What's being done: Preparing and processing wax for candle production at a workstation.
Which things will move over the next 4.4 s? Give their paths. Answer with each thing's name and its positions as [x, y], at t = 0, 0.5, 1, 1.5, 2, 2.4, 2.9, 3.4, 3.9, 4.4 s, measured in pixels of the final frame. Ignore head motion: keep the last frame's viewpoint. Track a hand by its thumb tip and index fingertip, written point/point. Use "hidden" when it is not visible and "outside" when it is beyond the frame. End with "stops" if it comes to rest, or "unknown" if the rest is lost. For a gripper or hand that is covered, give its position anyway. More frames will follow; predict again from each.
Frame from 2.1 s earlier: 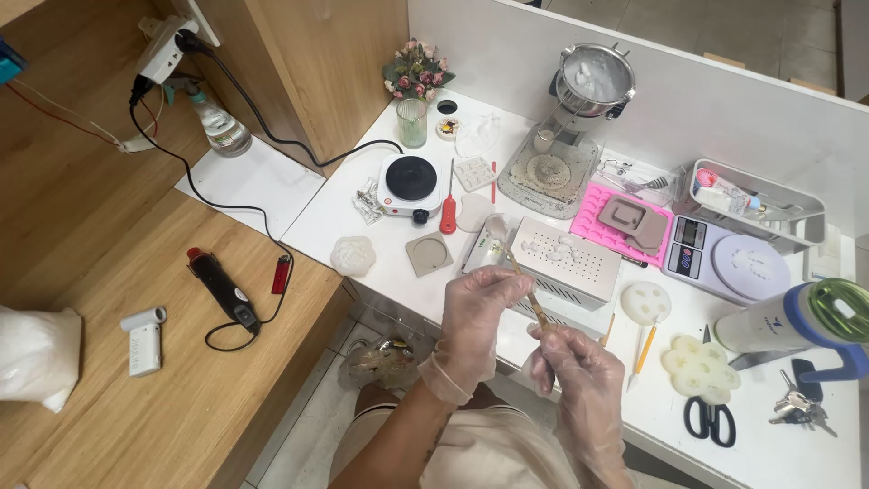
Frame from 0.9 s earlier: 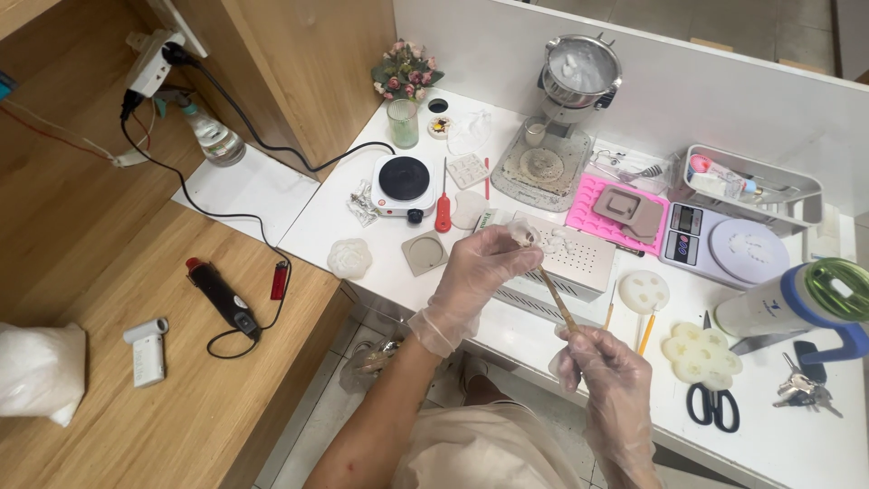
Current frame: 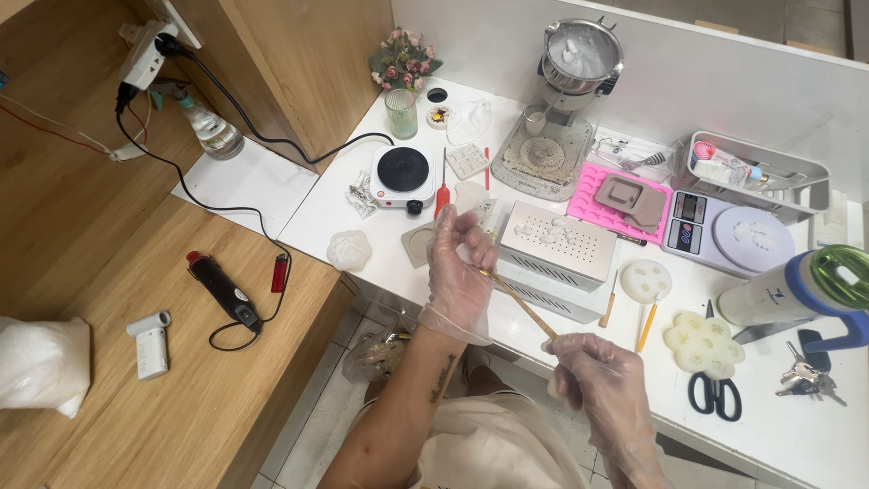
long gold spoon: [525, 307] [534, 297] [575, 282] [617, 267] [674, 264] [655, 230] [631, 240] [620, 287] [703, 202] [796, 12]
steel wax melting pot: [582, 54] [582, 54] [582, 54] [582, 54] [582, 54] [582, 54] [581, 57] [601, 56] [614, 39] [598, 58]
left hand: [445, 207]/[472, 221] [432, 226]/[471, 221] [445, 213]/[493, 203] [460, 196]/[494, 206] [538, 191]/[556, 225] [501, 173]/[512, 184] [538, 89]/[547, 124] [551, 102]/[556, 131] [554, 118]/[566, 150] [556, 131]/[571, 161]
right hand: [562, 344]/[546, 355] [578, 343]/[567, 339] [614, 344]/[607, 331] [647, 338]/[641, 339] [687, 338]/[680, 339] [681, 289]/[678, 287] [657, 284]/[643, 282] [627, 309]/[613, 310] [730, 221]/[732, 224] [802, 70]/[777, 91]

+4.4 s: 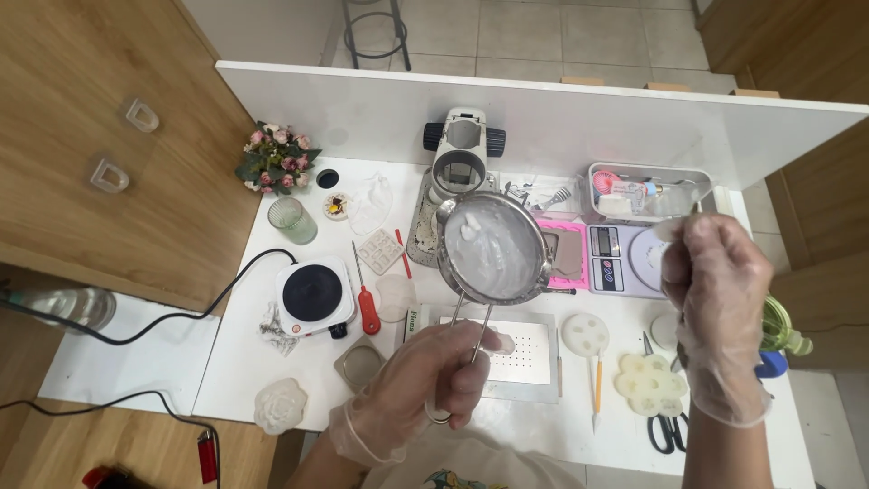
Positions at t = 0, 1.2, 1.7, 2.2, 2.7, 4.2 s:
long gold spoon: [697, 206] [568, 316] stops
steel wax melting pot: [493, 247] [432, 259] [479, 243] [501, 259] [509, 266] [512, 276]
wooden-handled metal scraper: [559, 368] [559, 368] [638, 360] [624, 264] [593, 244] [596, 238]
left hand: [469, 327]/[495, 350] [392, 327]/[415, 359] [449, 315]/[464, 353] [466, 328]/[482, 370] [471, 329]/[480, 374] [469, 332]/[481, 384]
right hand: [705, 215]/[684, 231] [565, 358]/[572, 364] [640, 369]/[633, 354] [636, 271]/[640, 262] [594, 246]/[599, 236] [606, 238]/[609, 232]

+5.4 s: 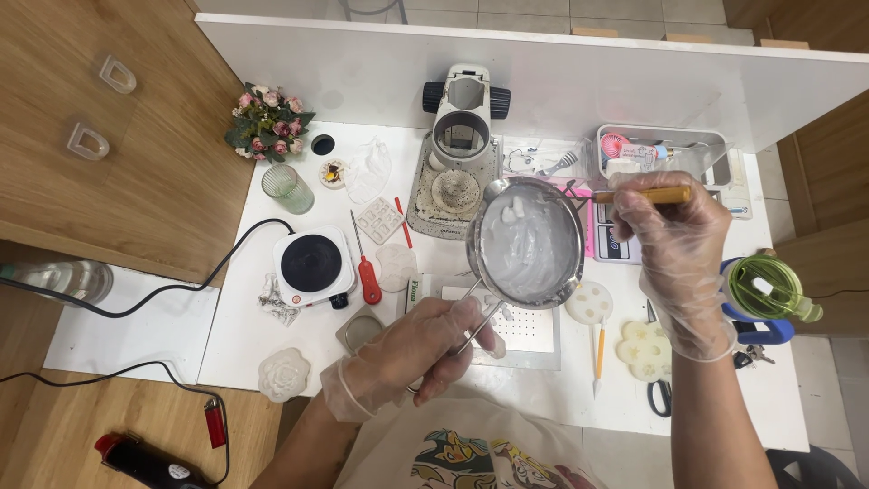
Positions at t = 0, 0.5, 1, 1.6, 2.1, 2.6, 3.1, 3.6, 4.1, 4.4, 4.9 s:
steel wax melting pot: [528, 243] [527, 241] [531, 247] [527, 248] [523, 244] [519, 240] [515, 236] stops
wooden-handled metal scraper: [615, 197] [605, 199] [596, 196] [601, 198] [606, 203] [597, 211] [605, 214] [611, 198] [607, 212] [598, 207] [587, 205]
left hand: [472, 296]/[485, 355] [468, 295]/[483, 354] [474, 297]/[482, 355] [472, 298]/[479, 356] [469, 296]/[475, 352] [465, 295]/[470, 348] [463, 293]/[468, 347] [462, 296]/[466, 347] stops
right hand: [625, 197]/[630, 192] [614, 199]/[617, 196] [604, 183]/[598, 184] [607, 191]/[606, 188] [611, 201]/[615, 199] [601, 207]/[604, 203] [616, 208]/[620, 210] [623, 194]/[625, 194] [618, 204]/[621, 208] [602, 200]/[606, 201] [590, 196]/[593, 196]

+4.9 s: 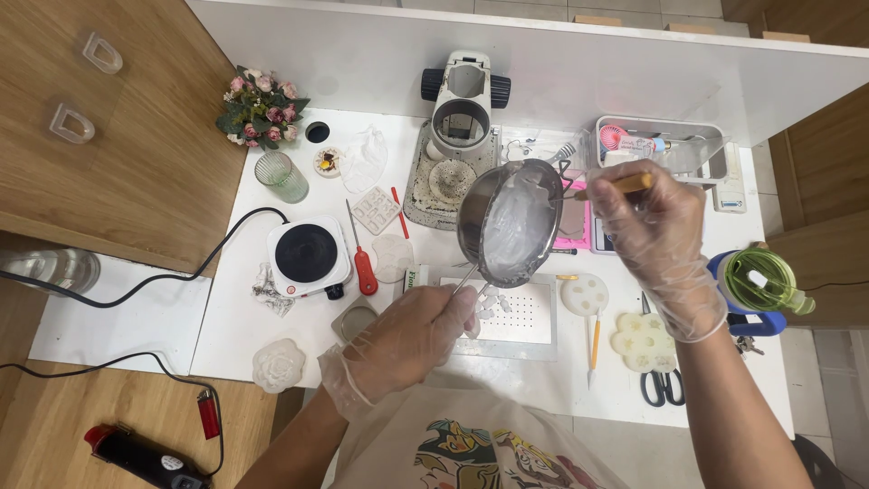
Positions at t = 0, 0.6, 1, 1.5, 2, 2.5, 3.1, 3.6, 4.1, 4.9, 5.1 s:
steel wax melting pot: [512, 223] [514, 224] [516, 225] [515, 216] [509, 210] [510, 202] [507, 203] [512, 203] [511, 203] [501, 207] [511, 209]
wooden-handled metal scraper: [591, 192] [596, 191] [600, 187] [611, 190] [618, 187] [603, 187] [606, 195] [608, 211] [603, 222] [597, 227] [595, 222]
left hand: [469, 288]/[461, 332] [475, 292]/[464, 334] [478, 294]/[460, 333] [476, 288]/[466, 325] [468, 287]/[465, 327] [468, 284]/[472, 323] [472, 286]/[475, 317] [476, 288]/[480, 328] [478, 286]/[484, 330] stops
right hand: [595, 182]/[597, 182] [602, 178]/[602, 182] [607, 173]/[606, 179] [625, 181]/[625, 185] [637, 176]/[633, 182] [617, 182]/[614, 182] [622, 187]/[621, 192] [627, 204]/[628, 209] [623, 218]/[621, 223] [610, 225]/[607, 226] [607, 211]/[604, 217]

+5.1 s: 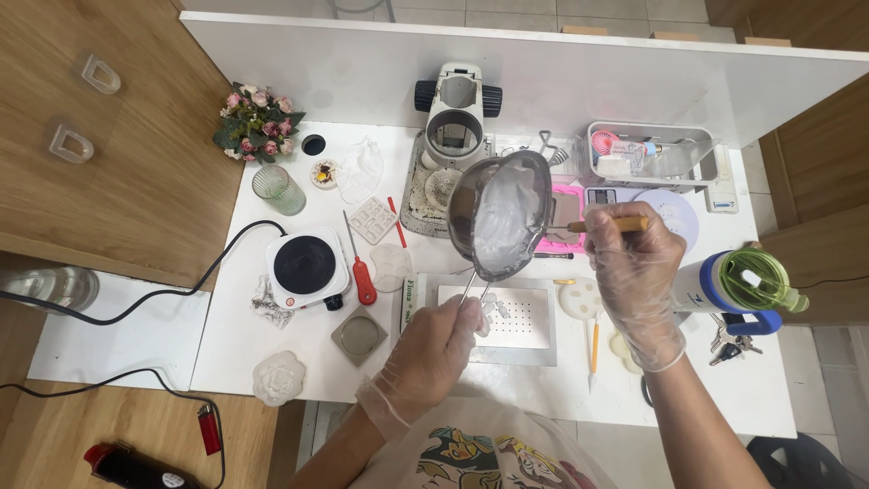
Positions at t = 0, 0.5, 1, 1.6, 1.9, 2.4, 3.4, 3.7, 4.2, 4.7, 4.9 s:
steel wax melting pot: [501, 215] [506, 216] [497, 212] [513, 222] [509, 222] [488, 227] [438, 256] [466, 257] [469, 263] [474, 257] [481, 258]
wooden-handled metal scraper: [584, 225] [587, 222] [605, 219] [577, 188] [590, 196] [600, 224] [525, 320] hidden hidden hidden hidden
left hand: [472, 301]/[480, 329] [474, 304]/[477, 326] [465, 292]/[479, 331] [468, 299]/[483, 343] [463, 295]/[482, 341] [445, 297]/[468, 340] [404, 324]/[431, 359] [436, 335]/[457, 369] [445, 348]/[467, 379] [452, 340]/[473, 373] [458, 344]/[476, 374]
right hand: [596, 215]/[593, 220] [606, 206]/[606, 218] [622, 209]/[623, 215] [589, 178]/[587, 179] [603, 188]/[602, 187] [625, 219]/[617, 216] [532, 335]/[547, 331] [523, 287]/[543, 264] [485, 251]/[491, 241] [485, 258]/[500, 225] [474, 240]/[495, 220]

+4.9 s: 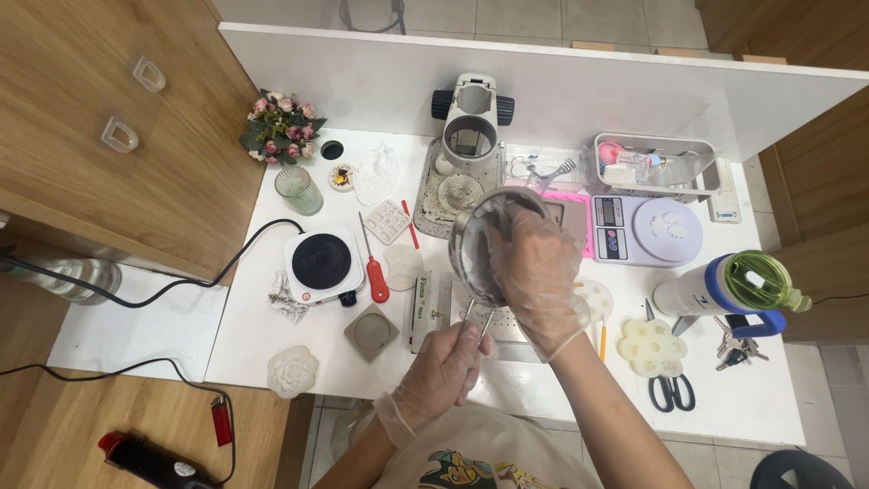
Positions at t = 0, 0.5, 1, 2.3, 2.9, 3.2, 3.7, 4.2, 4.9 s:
steel wax melting pot: [494, 244] [491, 232] [498, 227] [497, 238] [501, 239] [499, 234] [502, 233] stops
left hand: [472, 324]/[488, 356] [467, 303]/[487, 340] [476, 296]/[492, 330] [483, 300]/[487, 333] [489, 300]/[489, 329] [489, 294]/[489, 321] stops
right hand: [488, 226]/[508, 209] [497, 215]/[500, 205] [504, 212]/[504, 206] [514, 243]/[516, 227] [506, 249]/[513, 227] [511, 243]/[518, 218] [510, 250]/[509, 217] [515, 242]/[515, 222] [515, 248]/[516, 215]

